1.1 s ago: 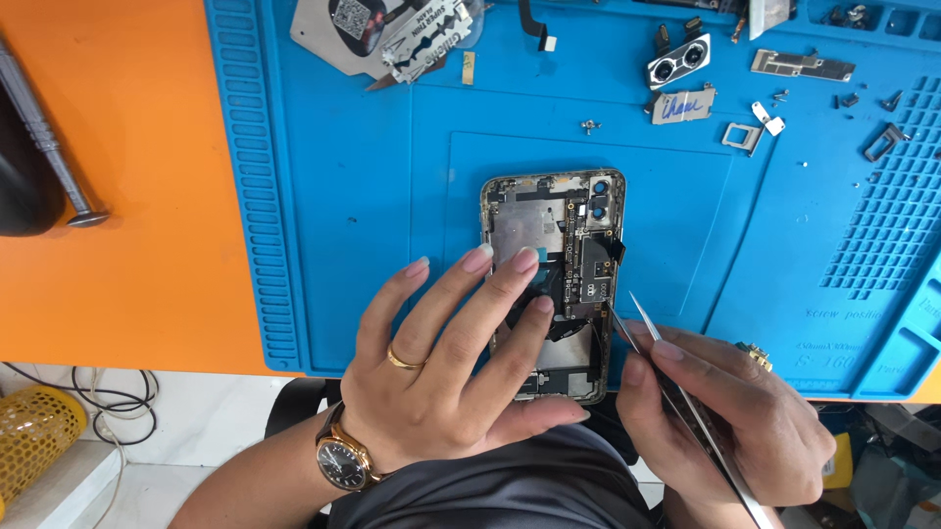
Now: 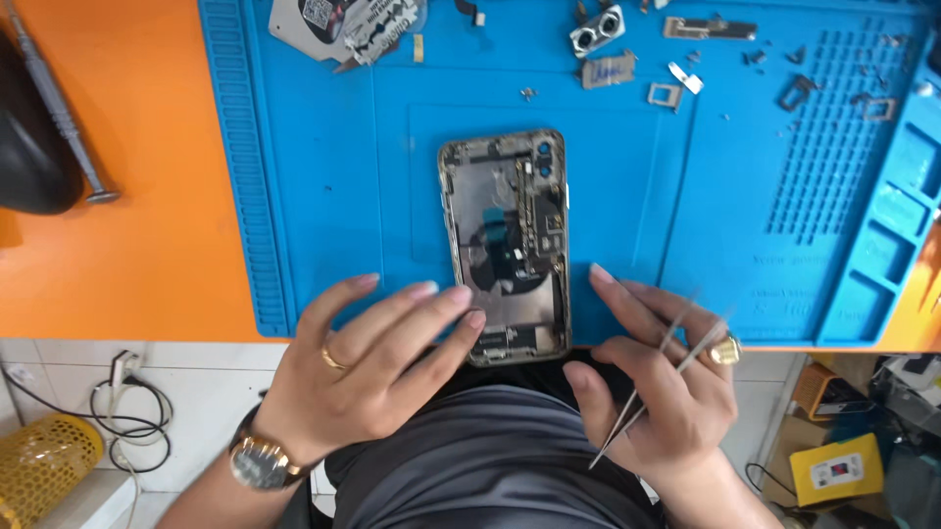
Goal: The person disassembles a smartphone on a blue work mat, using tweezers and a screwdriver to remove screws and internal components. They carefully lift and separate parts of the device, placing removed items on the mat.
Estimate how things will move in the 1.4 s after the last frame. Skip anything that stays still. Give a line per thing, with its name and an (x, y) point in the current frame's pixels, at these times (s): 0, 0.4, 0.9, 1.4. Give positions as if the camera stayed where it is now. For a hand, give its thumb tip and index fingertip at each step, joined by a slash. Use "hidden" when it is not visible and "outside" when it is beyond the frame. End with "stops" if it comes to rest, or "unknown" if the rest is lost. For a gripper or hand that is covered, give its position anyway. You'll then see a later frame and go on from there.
opened smartphone chassis: (507, 247) (568, 272) (586, 300) (631, 423)
metal tweezers: (656, 386) (750, 444) (694, 418) (867, 273)
left hand: (473, 336)/(481, 323) (595, 394)/(602, 362) (519, 404)/(494, 201) (479, 398)/(564, 379)
right hand: (579, 359)/(595, 361) (674, 395)/(711, 431) (622, 400)/(672, 422) (801, 418)/(885, 344)

